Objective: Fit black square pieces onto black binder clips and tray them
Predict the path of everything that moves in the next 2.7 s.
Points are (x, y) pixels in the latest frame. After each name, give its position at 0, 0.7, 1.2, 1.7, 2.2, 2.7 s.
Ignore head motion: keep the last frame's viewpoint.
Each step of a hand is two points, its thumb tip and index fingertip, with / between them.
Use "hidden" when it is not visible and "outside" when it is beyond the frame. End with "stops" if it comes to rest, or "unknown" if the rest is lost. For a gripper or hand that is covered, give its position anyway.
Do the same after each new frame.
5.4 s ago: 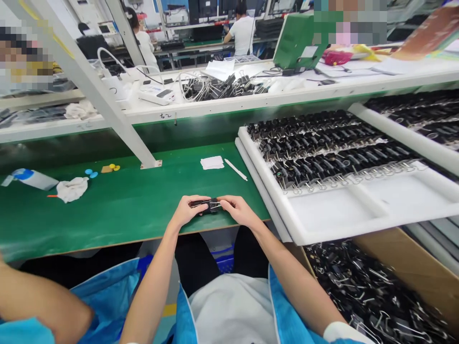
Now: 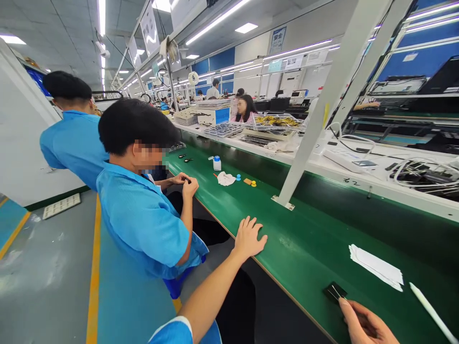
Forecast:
black binder clip: hidden hidden (347, 290) (344, 285) (344, 273) (339, 282)
black square piece: hidden (269, 214) (269, 214) (273, 217) (301, 247) (306, 258)
left hand: (267, 237)/(263, 227) (268, 238)/(263, 228) (263, 222)/(260, 216) (279, 220)/(279, 213) (317, 254)/(312, 244) (324, 265)/(318, 255)

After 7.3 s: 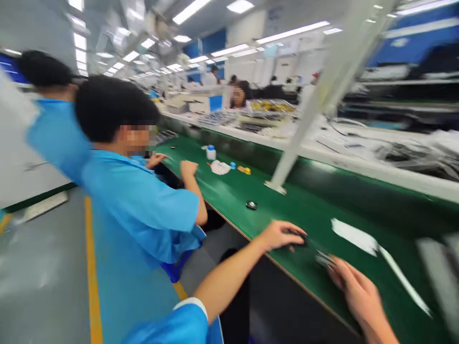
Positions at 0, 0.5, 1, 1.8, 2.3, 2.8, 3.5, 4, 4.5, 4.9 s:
black binder clip: (290, 234) (293, 239) (293, 239) outside hidden hidden hidden hidden hidden hidden
black square piece: (301, 239) (304, 247) (305, 248) outside hidden hidden hidden hidden hidden hidden
black binder clip: (324, 260) (317, 255) (318, 255) outside hidden hidden hidden hidden hidden hidden
black square piece: (251, 204) (251, 204) (251, 204) (254, 196) (253, 195) (250, 194) (254, 203) (263, 220) (286, 229) (284, 228)
black binder clip: hidden hidden hidden hidden hidden hidden hidden hidden (336, 269) (326, 248)
left hand: (309, 245)/(307, 236) (309, 249)/(313, 245) (310, 249)/(313, 245) (282, 205)/(270, 197) (280, 206)/(271, 199) (278, 204)/(273, 198) (290, 223)/(283, 211) (288, 223)/(281, 219) (310, 235)/(304, 228) (309, 232)/(304, 224)
right hand: (336, 261)/(326, 272) (332, 257)/(315, 252) (330, 256)/(315, 253) outside unknown

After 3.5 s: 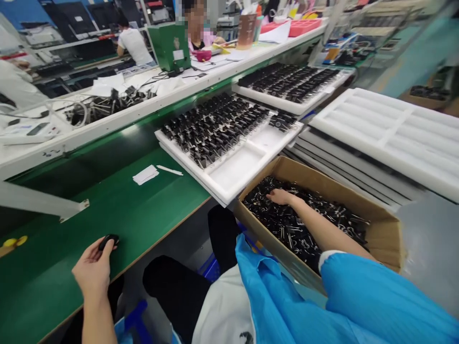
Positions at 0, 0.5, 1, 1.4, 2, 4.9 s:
black square piece: (109, 243) (132, 236) (148, 217) (145, 219) (154, 223) (159, 214)
black binder clip: hidden hidden (142, 236) (137, 224) (141, 228) (122, 245)
left hand: (114, 238)/(105, 237) (107, 248)/(107, 246) (126, 230)/(124, 227) (120, 232)/(119, 227) (132, 233)/(132, 226) (126, 237)/(132, 226)

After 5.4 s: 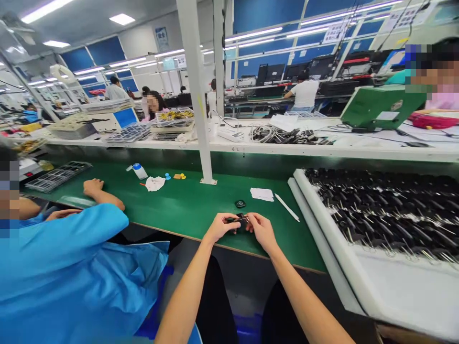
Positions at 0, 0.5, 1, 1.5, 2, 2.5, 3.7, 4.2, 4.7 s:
black square piece: (238, 222) (238, 216) (239, 216) (240, 218) (247, 235) outside hidden hidden hidden
black binder clip: (231, 222) (231, 217) (232, 218) (232, 219) (239, 230) outside hidden hidden hidden
black binder clip: (245, 222) (244, 216) (245, 217) (245, 218) (254, 239) outside hidden hidden hidden
black square piece: (240, 204) (240, 204) (240, 204) (240, 204) (240, 204) (239, 197) (234, 211) stops
left hand: (242, 224)/(241, 220) (241, 220)/(239, 215) (241, 220)/(240, 213) (240, 220)/(241, 213) (237, 208)/(237, 207) (245, 196)/(238, 192) (238, 214)/(232, 206) (237, 214)/(232, 210) (238, 215)/(235, 209)
right hand: (248, 211)/(243, 216) (249, 213)/(248, 219) (253, 213)/(250, 220) (251, 215)/(248, 218) (250, 238)/(252, 236) outside outside (112, 201)/(114, 200) unknown

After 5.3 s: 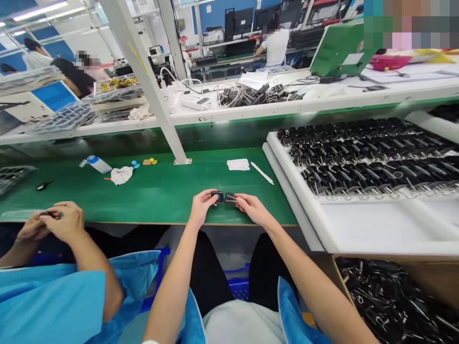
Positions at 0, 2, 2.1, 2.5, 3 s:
black square piece: (217, 196) (221, 196) (219, 197) (220, 202) (222, 208)
black binder clip: (231, 199) (212, 200) (210, 200) (211, 202) (214, 207)
left hand: (219, 196)/(217, 191) (222, 197)/(220, 192) (222, 197)/(221, 193) (221, 203)/(220, 197) (223, 208)/(225, 201)

